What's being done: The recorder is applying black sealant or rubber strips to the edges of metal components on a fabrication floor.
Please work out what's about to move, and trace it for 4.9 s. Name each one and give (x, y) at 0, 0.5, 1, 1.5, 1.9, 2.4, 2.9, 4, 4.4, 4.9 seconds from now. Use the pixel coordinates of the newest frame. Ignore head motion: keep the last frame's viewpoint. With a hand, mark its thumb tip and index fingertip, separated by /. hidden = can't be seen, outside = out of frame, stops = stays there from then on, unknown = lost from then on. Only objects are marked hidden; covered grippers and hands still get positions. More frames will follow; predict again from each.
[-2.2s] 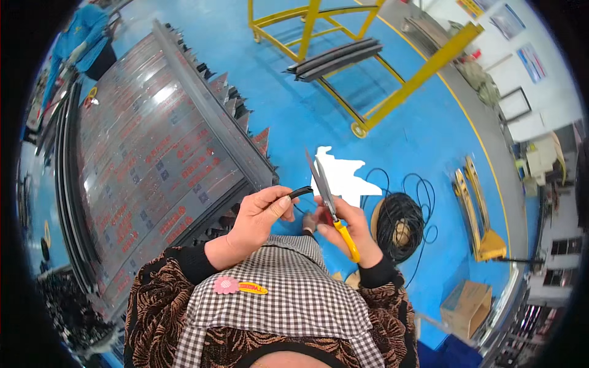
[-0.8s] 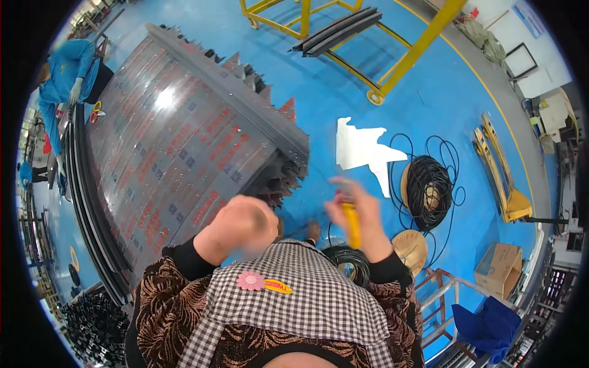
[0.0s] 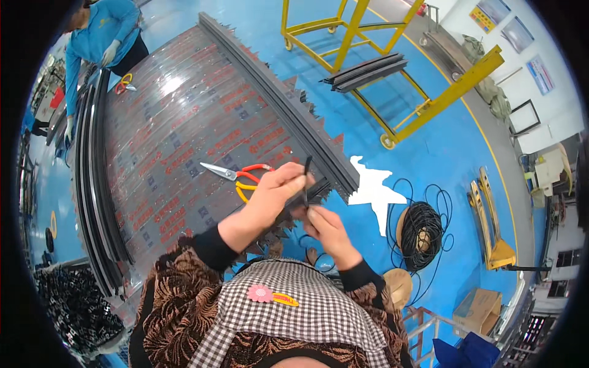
black rubber sealing strip: (306, 184) (376, 237) (384, 258) (353, 270) (368, 270) (400, 272) (443, 263) (336, 204) (369, 251) (383, 272)
long dark gray metal profile: (274, 97) (269, 106) (269, 134) (255, 132) (299, 104) (327, 70) (367, 25) (242, 140) (251, 149) (251, 149)
left hand: (303, 185)/(309, 174) (298, 150)/(298, 131) (270, 143)/(273, 129) (237, 98)/(242, 96) (260, 78)/(267, 74) unknown
right hand: (309, 213)/(298, 215) (371, 256)/(364, 251) (380, 269)/(373, 267) (350, 285)/(345, 280) (362, 284)/(355, 280) (393, 285)/(385, 282) (422, 275)/(438, 265) (335, 217)/(344, 208) (372, 263)/(369, 257) (391, 276)/(386, 271)

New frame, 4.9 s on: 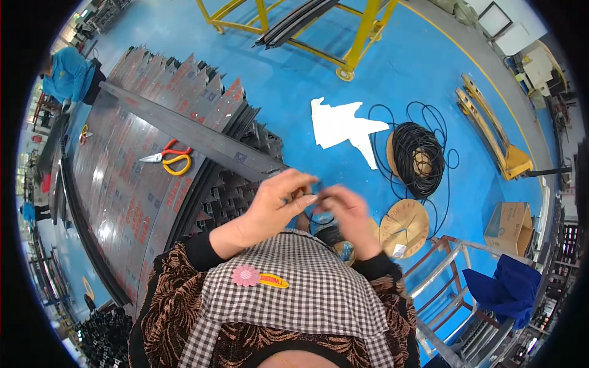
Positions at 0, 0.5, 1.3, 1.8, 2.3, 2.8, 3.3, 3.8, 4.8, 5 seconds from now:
black rubber sealing strip: (313, 196) (340, 212) (301, 180) (298, 173) (299, 181) (305, 184) (299, 182) (306, 188) stops
left hand: (302, 198)/(307, 186) (213, 157)/(207, 137) (222, 159)/(221, 131) (222, 160)/(221, 131) (221, 166)/(219, 139) (223, 167)/(221, 141) (221, 168)/(221, 140) (219, 167)/(219, 140) (222, 171)/(221, 141) (220, 172)/(222, 142)
right hand: (335, 200)/(325, 195) (388, 189)/(383, 177) (308, 187)/(304, 189) (303, 177)/(302, 181) (305, 184)/(304, 189) (313, 190)/(311, 193) (312, 191)/(311, 192) stops

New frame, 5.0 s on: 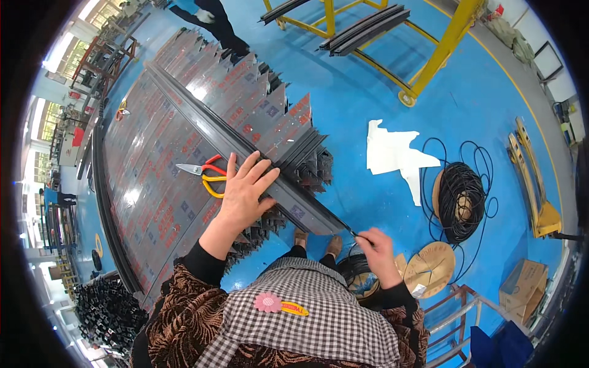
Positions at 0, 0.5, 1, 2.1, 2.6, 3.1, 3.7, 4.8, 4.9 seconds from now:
black rubber sealing strip: (355, 235) (354, 235) (350, 232) (349, 229) (346, 227) (354, 237) (354, 231) (352, 232) (347, 226)
long dark gray metal profile: (230, 145) (240, 150) (243, 149) (226, 147) (240, 150) (238, 152) (237, 149) stops
right hand: (363, 243)/(362, 239) (361, 243)/(361, 241) (353, 240)/(352, 238) (358, 237)/(356, 232) (351, 234)/(351, 232) (359, 244)/(359, 242) (356, 238)/(356, 235) (358, 240)/(357, 238) (352, 234)/(352, 232)

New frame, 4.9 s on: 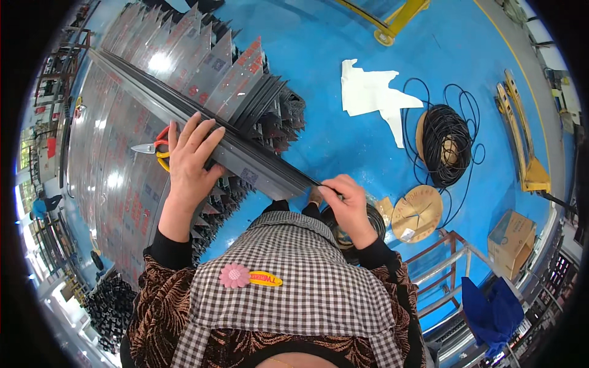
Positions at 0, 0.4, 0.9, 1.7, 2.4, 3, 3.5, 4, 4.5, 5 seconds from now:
red and yellow handled scissors: (156, 148) (156, 148) (156, 148) (156, 148) (156, 148) (156, 148) (170, 146) (155, 164) (344, 160) (376, 128)
black rubber sealing strip: (320, 185) (329, 188) (338, 194) (340, 203) (339, 187) (329, 170) (440, 131) (322, 140) (268, 161) (303, 161)
long dark gray metal profile: (187, 115) (175, 113) (164, 106) (154, 110) (155, 101) (168, 97) (178, 109) stops
left hand: (218, 163)/(224, 129) (228, 168)/(229, 134) (232, 170)/(230, 136) (218, 163)/(218, 154) (228, 146)/(226, 143) (193, 117)/(195, 105) (167, 152)/(159, 129) (160, 170)/(157, 156) (340, 225)/(347, 219) (316, 161)/(312, 162)
right hand: (328, 194)/(327, 191) (332, 198)/(333, 192) (342, 201)/(339, 196) (337, 201)/(330, 193) (341, 195)/(339, 187) (393, 244)/(395, 241) unknown

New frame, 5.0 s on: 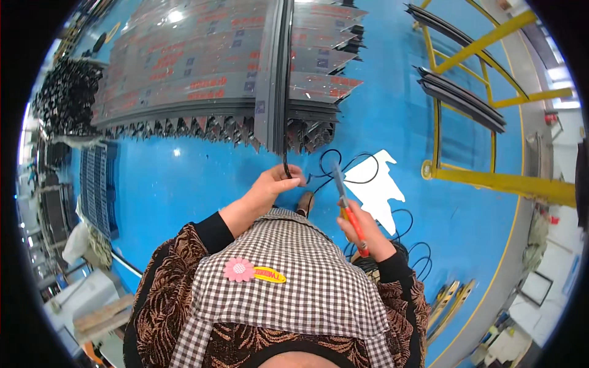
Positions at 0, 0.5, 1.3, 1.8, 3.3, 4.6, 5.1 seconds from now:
red and yellow handled scissors: (347, 210) (323, 204) (350, 205) (393, 230) (454, 210) (431, 221) (453, 167)
black rubber sealing strip: (288, 172) (283, 178) (327, 205) (391, 215) (466, 199) (446, 201) (462, 150)
long dark gray metal profile: (276, 60) (276, 60) (276, 60) (280, 33) (475, 97) (461, 114) (464, 116)
left hand: (294, 182)/(292, 179) (284, 183)/(282, 182) (326, 212)/(329, 205) (290, 32)/(272, 19) (463, 92)/(459, 85) (440, 109)/(440, 103) (464, 156)/(462, 159)
right hand: (341, 219)/(342, 203) (321, 217)/(320, 199) (332, 221)/(339, 200) (373, 235)/(385, 223) (455, 208)/(459, 208) (433, 198)/(431, 202) (456, 164)/(462, 156)

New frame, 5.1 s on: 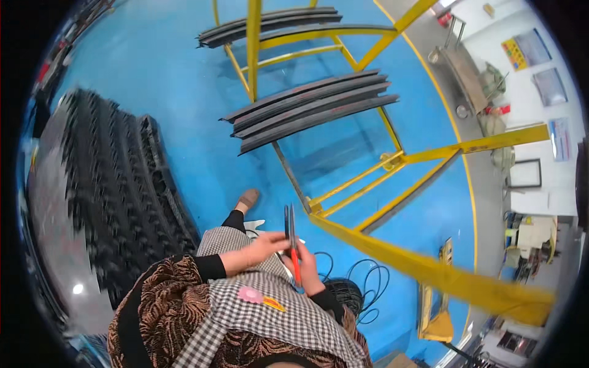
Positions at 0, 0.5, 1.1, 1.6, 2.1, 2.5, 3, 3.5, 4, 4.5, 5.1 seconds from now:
red and yellow handled scissors: (294, 248) (254, 302) (142, 365) (138, 365) (153, 366) (154, 363) (144, 362) (125, 359) (132, 356) (180, 351) (82, 280)
black rubber sealing strip: (287, 230) (193, 305) (150, 362) (143, 363) (128, 362) (128, 360) (119, 357) (111, 359) hidden hidden (112, 366)
left hand: (287, 246)/(293, 241) (205, 316)/(210, 313) outside outside/(150, 367) (132, 366)/(133, 366) (133, 365)/(135, 365) (122, 361)/(125, 362) (110, 358)/(112, 359) unknown
right hand: (282, 259)/(291, 239) (243, 313)/(237, 293) outside/(136, 363) outside/(131, 361) outside/(147, 362) outside/(150, 361) outside/(139, 359) (127, 364)/(118, 354) (137, 361)/(126, 351) (181, 357)/(174, 347) (94, 291)/(85, 284)

